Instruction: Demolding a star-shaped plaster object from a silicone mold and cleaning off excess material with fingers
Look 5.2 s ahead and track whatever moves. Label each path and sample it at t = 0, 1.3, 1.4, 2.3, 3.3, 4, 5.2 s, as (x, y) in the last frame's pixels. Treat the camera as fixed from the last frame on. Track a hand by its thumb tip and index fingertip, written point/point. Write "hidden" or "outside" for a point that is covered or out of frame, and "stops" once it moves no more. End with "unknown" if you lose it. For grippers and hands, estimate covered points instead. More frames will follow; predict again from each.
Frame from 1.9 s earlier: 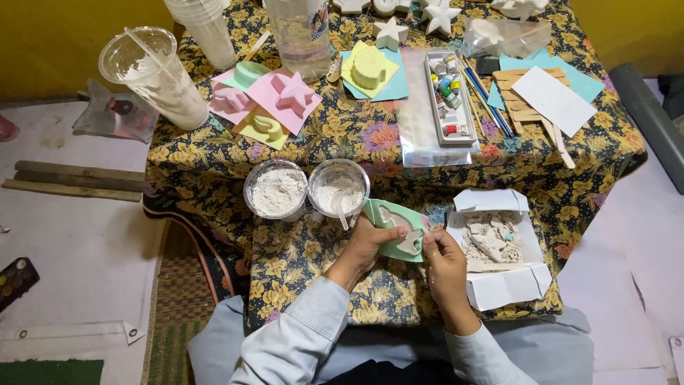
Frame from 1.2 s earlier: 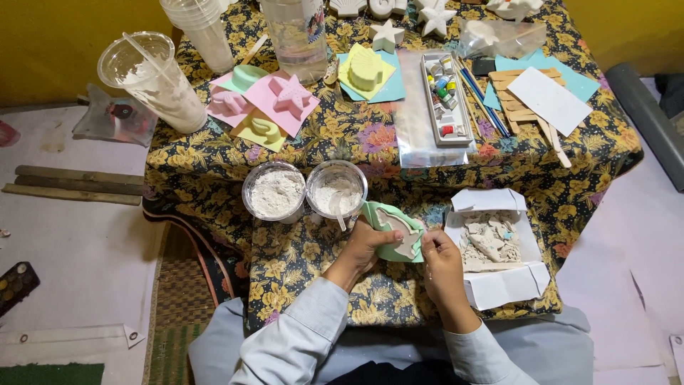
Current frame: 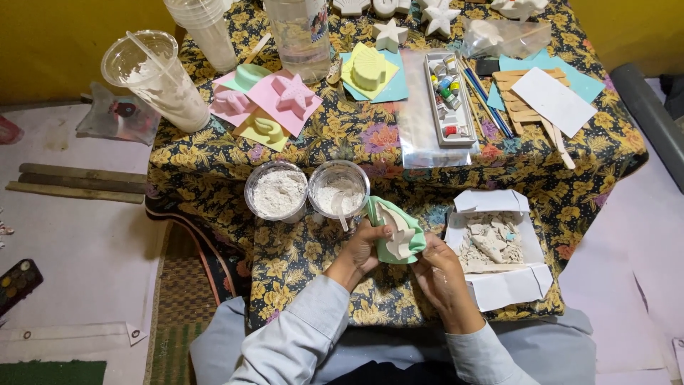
green silicone mold: (397, 231) (411, 229) (409, 222) (415, 212) (415, 211) (414, 208) (423, 220)
white plaster figure: (397, 232) (392, 241) (393, 238) (400, 225) (400, 218) (398, 216) (401, 227)
left hand: (394, 230)/(393, 219) (392, 209)/(415, 214) (392, 214)/(407, 198) (411, 226)/(407, 194) (414, 227)/(408, 193) (410, 225)/(405, 197) (411, 228)/(412, 202)
right hand: (428, 239)/(422, 249) (418, 240)/(418, 239) (407, 234)/(416, 229) (408, 223)/(425, 216) (413, 211)/(425, 215) (406, 214)/(426, 215) (415, 209)/(426, 211)

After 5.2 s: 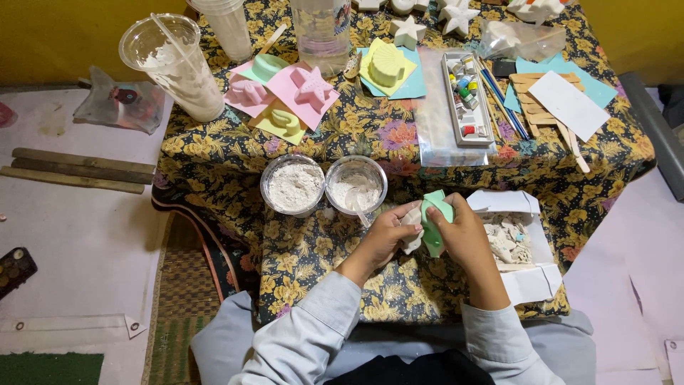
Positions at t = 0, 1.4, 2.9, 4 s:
left hand: (422, 228)/(422, 202) (421, 231)/(422, 199) (417, 231)/(415, 199) (410, 220)/(407, 191)
right hand: (426, 209)/(436, 212) (441, 213)/(454, 231) (438, 215)/(429, 205) (426, 230)/(433, 223)

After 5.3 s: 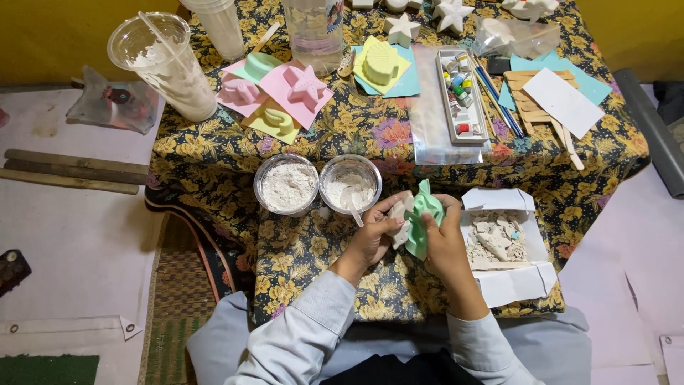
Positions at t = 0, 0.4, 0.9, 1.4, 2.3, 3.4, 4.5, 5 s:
green silicone mold: (423, 218) (422, 220) (424, 221) (440, 220) (433, 240) (409, 301) (391, 137) (366, 87)
left hand: (404, 219)/(407, 191) (402, 222)/(407, 195) (409, 225)/(414, 197) (403, 219)/(408, 191) (411, 224)/(409, 193) (392, 212)/(405, 190) (390, 206)/(403, 189) (394, 206)/(407, 190)
right hand: (426, 209)/(433, 198) (414, 218)/(424, 200) (417, 215)/(427, 201) (455, 210)/(469, 192) (453, 224)/(452, 204) (412, 281)/(410, 265) (396, 130)/(392, 99) (362, 94)/(370, 63)

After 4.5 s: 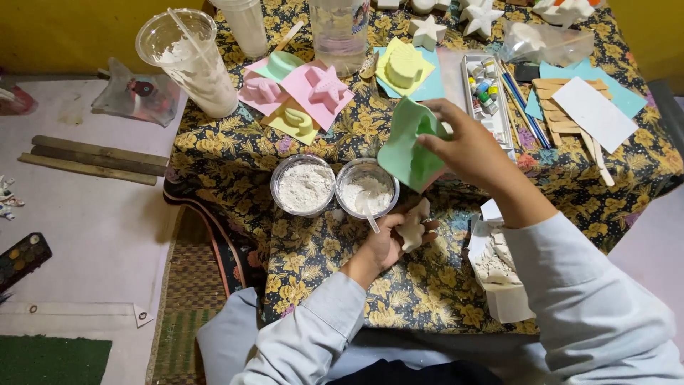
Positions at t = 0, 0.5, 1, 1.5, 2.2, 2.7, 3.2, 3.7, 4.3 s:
green silicone mold: (413, 144) (390, 93) (330, 92) (337, 97) stops
white plaster figure: (414, 225) (415, 225) (413, 222) (418, 241) (444, 233) (442, 252) (431, 225) stops
left hand: (407, 214)/(422, 197) (411, 215)/(426, 198) (409, 215)/(421, 197) (419, 228)/(428, 205) (419, 216)/(423, 210) (437, 249)/(440, 243) (427, 231)/(428, 216) (423, 227)/(428, 215) (427, 223)/(429, 222)
right hand: (419, 138)/(417, 106) (385, 100)/(396, 69) (338, 99)/(336, 57) (439, 241)/(418, 214) (458, 237)/(458, 213) (455, 235)/(441, 210) (446, 273)/(468, 231) (439, 257)/(451, 226) (430, 254)/(457, 221)

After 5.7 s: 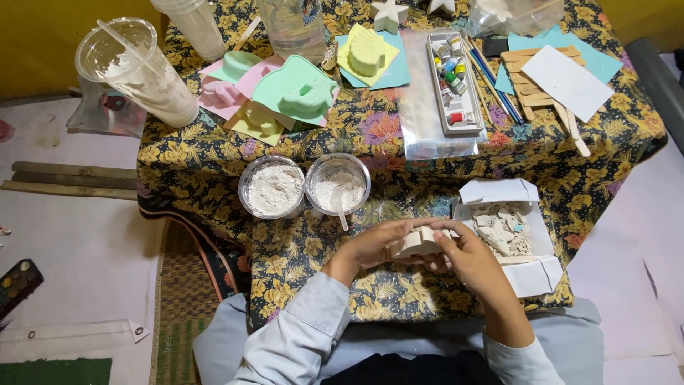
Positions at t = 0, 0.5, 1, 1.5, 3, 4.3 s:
white plaster figure: (417, 242) (412, 220) (397, 218) (417, 197) (419, 192) (421, 191)
white paper box of plaster scraps: (504, 234) (505, 235) (468, 244) (455, 244) (427, 247) (427, 247)
left hand: (416, 215)/(438, 222) (398, 209)/(419, 204) (378, 208)/(411, 201) (396, 187)/(427, 175) (404, 185)/(430, 169) (405, 185)/(430, 167)
right hand: (439, 232)/(432, 224) (449, 236)/(463, 236) (422, 241)/(426, 239) (499, 231)/(501, 216) (565, 135)/(577, 133) (562, 121)/(565, 116)

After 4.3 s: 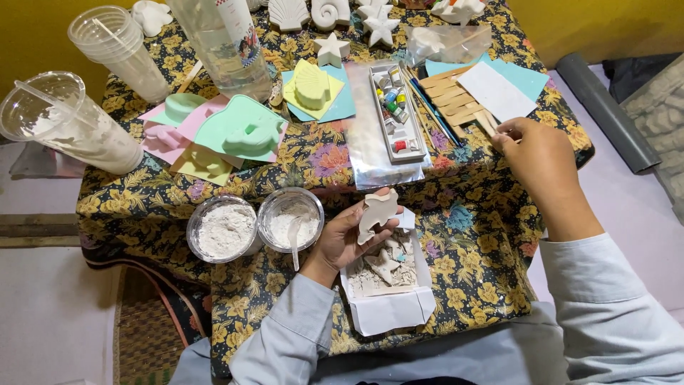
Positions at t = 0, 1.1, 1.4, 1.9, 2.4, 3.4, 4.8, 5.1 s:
white plaster figure: (377, 214) (376, 225) (376, 223) (376, 225) (377, 223) (331, 259) (317, 262) (317, 262)
white paper box of plaster scraps: (387, 269) (394, 271) (441, 268) (432, 264) (398, 282) (393, 282) (373, 280) (373, 280)
left hand: (361, 210)/(385, 190) (356, 213)/(392, 202) (356, 218)/(392, 202) (358, 221)/(390, 202) (359, 222)/(393, 200) (346, 275)/(326, 243) (330, 272)/(311, 247) (330, 272)/(311, 246)
right hand: (499, 140)/(502, 135) (431, 260)/(432, 252) (484, 262)/(500, 237) (388, 285)/(390, 279) (429, 261)/(446, 238) (426, 274)/(432, 266) (398, 248)/(398, 239) (419, 239)/(417, 228)

